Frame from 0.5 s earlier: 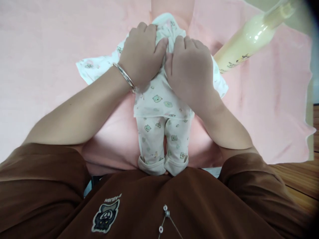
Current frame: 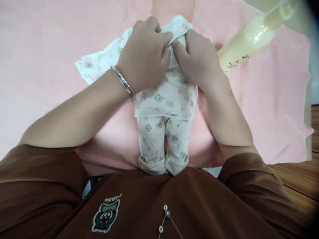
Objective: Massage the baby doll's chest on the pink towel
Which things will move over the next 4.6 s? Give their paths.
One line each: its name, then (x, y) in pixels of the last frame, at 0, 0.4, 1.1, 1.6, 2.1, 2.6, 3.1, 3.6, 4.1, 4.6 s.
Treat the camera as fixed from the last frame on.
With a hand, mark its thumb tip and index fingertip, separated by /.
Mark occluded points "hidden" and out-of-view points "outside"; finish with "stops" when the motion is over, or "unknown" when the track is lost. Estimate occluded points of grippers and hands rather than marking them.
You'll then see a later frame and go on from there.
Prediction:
left hand: (163, 56)/(165, 59) (158, 48)/(161, 46) (157, 47)/(158, 31) (159, 58)/(168, 51) (159, 51)/(160, 39) (155, 50)/(159, 43) unknown
right hand: (180, 40)/(177, 44) (176, 46)/(173, 47) (176, 52)/(172, 53) (182, 37)/(178, 51) (179, 41)/(174, 43) (176, 52)/(176, 39) (170, 54)/(169, 41) (173, 45)/(181, 42) (173, 46)/(180, 41) (179, 43)/outside

